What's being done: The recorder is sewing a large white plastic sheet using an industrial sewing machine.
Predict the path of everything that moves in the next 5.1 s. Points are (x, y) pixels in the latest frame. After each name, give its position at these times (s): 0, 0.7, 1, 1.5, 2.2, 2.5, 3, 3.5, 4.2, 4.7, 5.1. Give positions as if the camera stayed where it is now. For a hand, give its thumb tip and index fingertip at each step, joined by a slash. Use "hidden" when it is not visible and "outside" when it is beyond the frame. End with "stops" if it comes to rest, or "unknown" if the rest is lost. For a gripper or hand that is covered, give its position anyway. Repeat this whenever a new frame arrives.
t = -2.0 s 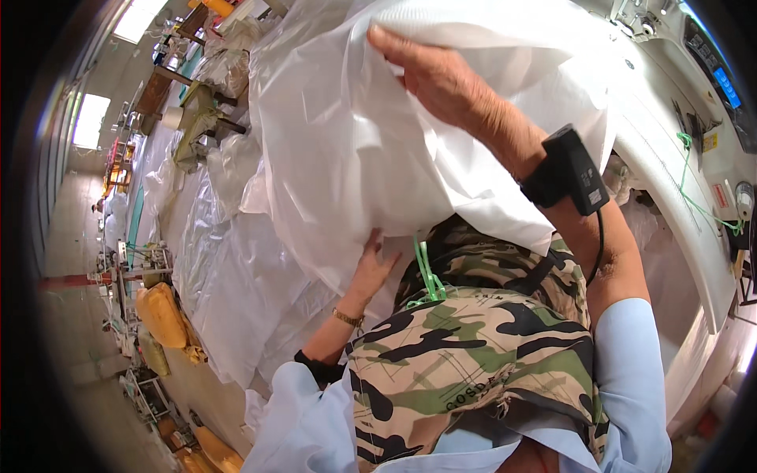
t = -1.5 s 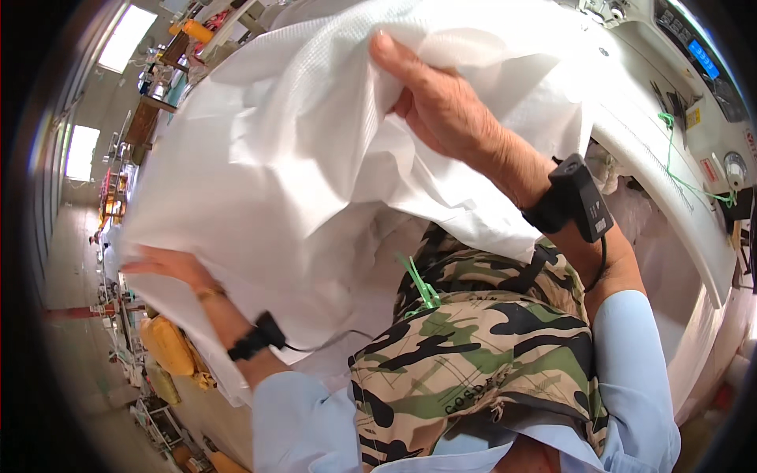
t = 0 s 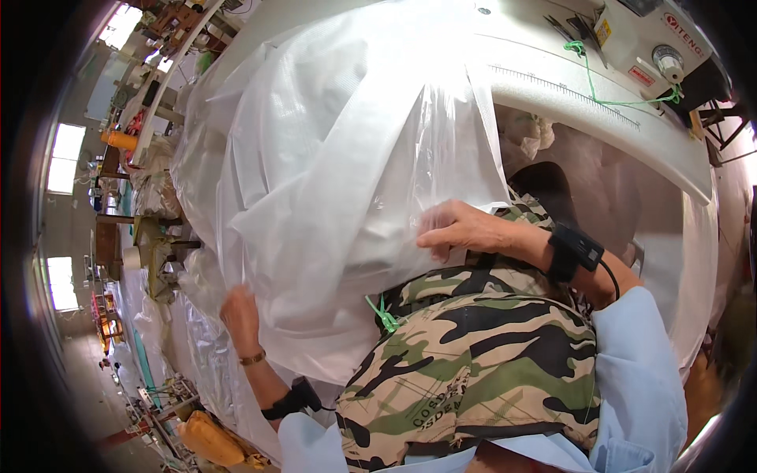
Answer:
large white plastic sheet: (349, 177) (365, 133) (357, 135) (354, 113) (340, 131) (335, 126) (333, 124) (342, 124) (332, 141) (327, 161) (320, 169)
left hand: (250, 295)/(242, 288) (325, 178)/(319, 169) (257, 119)/(271, 120) (258, 88)/(278, 89) (243, 97)/(255, 105) (268, 142)/(266, 127) (363, 214)/(369, 205) (358, 209)/(362, 203) (278, 176)/(263, 168) (293, 302)/(296, 307) (161, 295)/(169, 284)
right hand: (419, 241)/(428, 247) (479, 173)/(475, 173) (410, 104)/(392, 104) (348, 37)/(321, 40) (310, 72)/(275, 89) (325, 106)/(295, 131) (383, 124)/(370, 128) (413, 124)/(383, 128) (339, 197)/(331, 192) (310, 210)/(295, 200) (298, 195)/(288, 218)

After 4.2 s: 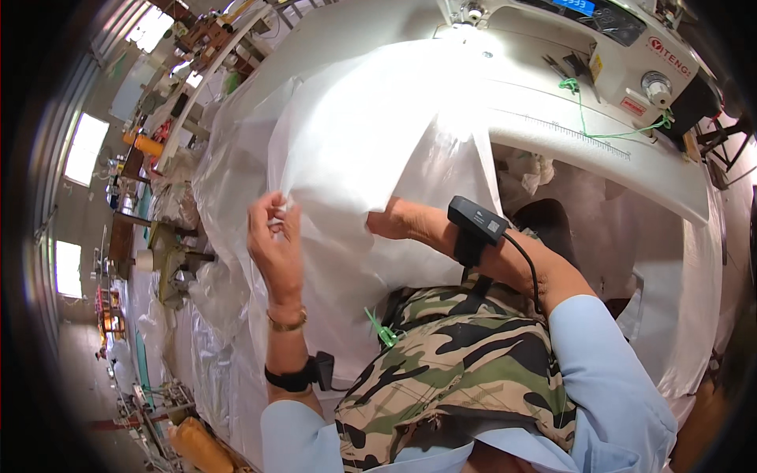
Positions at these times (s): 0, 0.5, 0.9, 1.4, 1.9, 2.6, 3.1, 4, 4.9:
large white plastic sheet: (343, 177) (338, 195) (331, 203) (320, 227) (319, 249) (333, 205) (331, 234) (338, 193) (357, 180)
left hand: (293, 205)/(281, 197) (299, 324)/(302, 329) (176, 299)/(184, 292) (186, 303)/(184, 285) (191, 286)/(201, 282) (197, 296)/(205, 291) (202, 296)/(210, 289) (265, 314)/(270, 318) (306, 212)/(299, 211)
right hand: (348, 229)/(341, 224) (320, 239)/(308, 228) (310, 223)/(301, 243) (320, 182)/(314, 192) (257, 143)/(253, 129) (211, 248)/(208, 235) (301, 176)/(298, 174) (329, 272)/(320, 266) (370, 260)/(380, 280)

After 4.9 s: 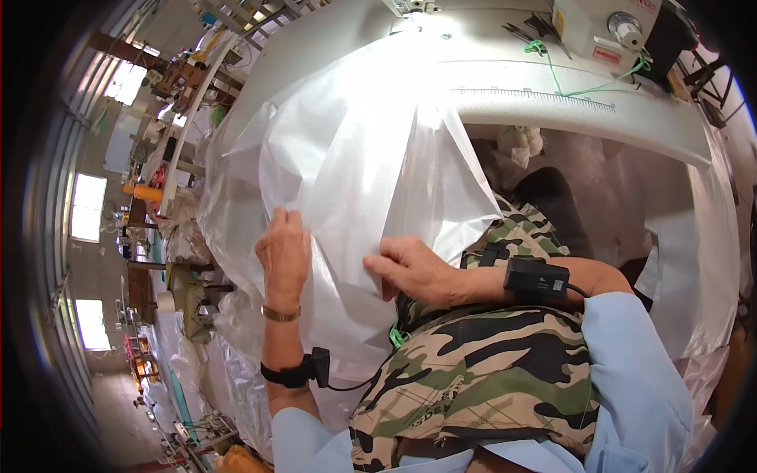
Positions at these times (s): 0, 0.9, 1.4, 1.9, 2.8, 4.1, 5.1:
large white plastic sheet: (343, 183) (360, 183) (351, 191) (345, 192) (340, 189) (377, 154) (346, 173)
left hand: (302, 223)/(295, 224) (345, 206)/(348, 209) (406, 238)/(407, 218) (378, 223)/(379, 210) (350, 199)/(355, 205) (337, 198)/(336, 202) (390, 202)/(392, 206)
right hand: (366, 259)/(380, 278) (408, 226)/(401, 230) (405, 239)/(401, 235) (421, 232)/(420, 235) (444, 233)/(457, 210) (397, 175)/(399, 143) (450, 199)/(448, 202)

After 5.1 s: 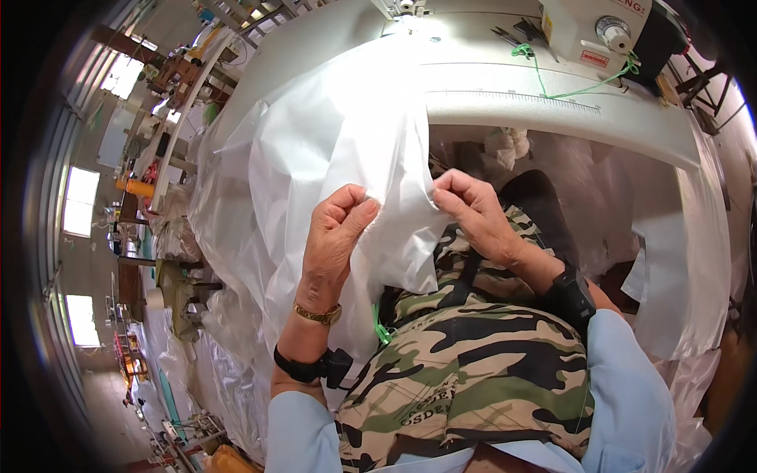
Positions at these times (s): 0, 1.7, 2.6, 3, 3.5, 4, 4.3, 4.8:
large white plastic sheet: (331, 171) (318, 182) (336, 147) (280, 106) (308, 155) (309, 170) (305, 171) (310, 162)
left hand: (373, 201)/(375, 205) (391, 201)/(392, 209) (302, 182)/(301, 194) (301, 137)/(298, 138) (371, 226)/(371, 221) (371, 223)/(365, 202) (379, 212)/(368, 190) (365, 204)/(361, 194)
right hand: (432, 199)/(431, 203) (410, 242)/(412, 242) (391, 160)/(406, 133) (274, 170)/(275, 165) (388, 152)/(388, 142) (385, 136)/(387, 130) (391, 139)/(391, 134) (396, 134)/(402, 119)

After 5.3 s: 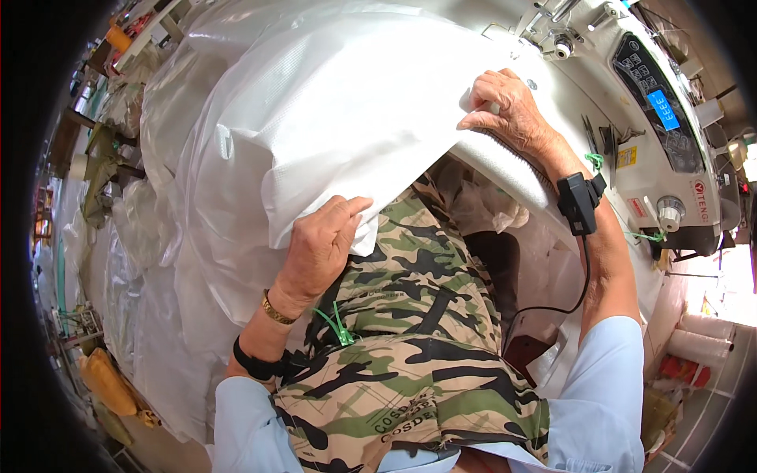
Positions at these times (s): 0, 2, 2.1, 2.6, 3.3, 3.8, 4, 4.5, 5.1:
large white plastic sheet: (331, 124) (365, 78) (360, 96) (352, 102) (336, 121) (351, 143) (352, 143) (350, 150) (363, 139)
left hand: (358, 220)/(367, 201) (464, 147)/(470, 103) (367, 211)/(355, 176) (227, 274)/(242, 263) (224, 175)/(219, 174) (361, 215)/(368, 189) (352, 195)/(347, 166) (359, 189)/(350, 161) (378, 193)/(368, 164)
right hand: (461, 132)/(480, 109) (508, 95)/(505, 83) (511, 116)/(512, 105) (422, 171)/(423, 157) (437, 222)/(431, 224) (397, 285)/(413, 279) (406, 289)/(427, 288) (418, 296)/(426, 282) (432, 252)/(434, 247)

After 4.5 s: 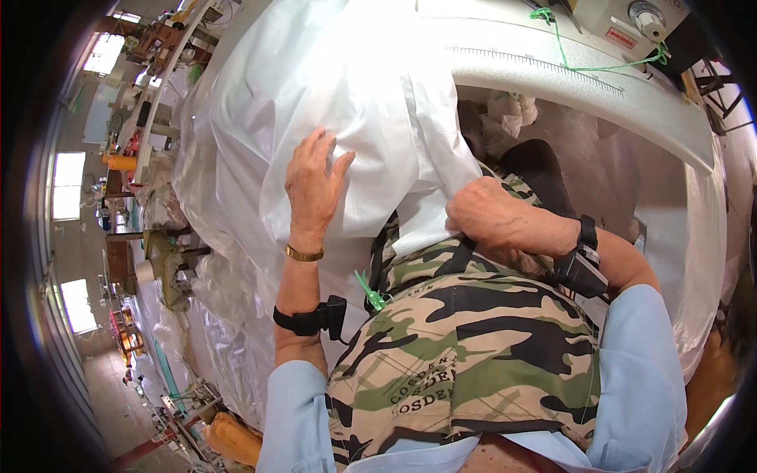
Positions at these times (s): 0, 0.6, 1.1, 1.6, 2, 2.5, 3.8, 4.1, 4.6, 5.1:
large white plastic sheet: (325, 130) (326, 116) (326, 120) (339, 115) (342, 110) (332, 123) (335, 150) (338, 143) (336, 120) (338, 133)
left hand: (349, 155)/(332, 138) (356, 147)/(337, 131) (359, 153)/(347, 135) (374, 152)/(363, 136) (392, 197)/(375, 181) (341, 211)/(338, 199) (325, 202)/(308, 188) (333, 220)/(327, 195) (275, 170)/(284, 162) (380, 206)/(376, 182)
right hand: (455, 227)/(458, 211) (447, 179)/(449, 175) (460, 219)/(468, 210) (473, 187)/(484, 177) (389, 213)/(391, 203) (370, 208)/(387, 208) (347, 294)/(355, 282) (340, 305)/(351, 291) (389, 126)/(391, 121) (385, 240)/(374, 228)

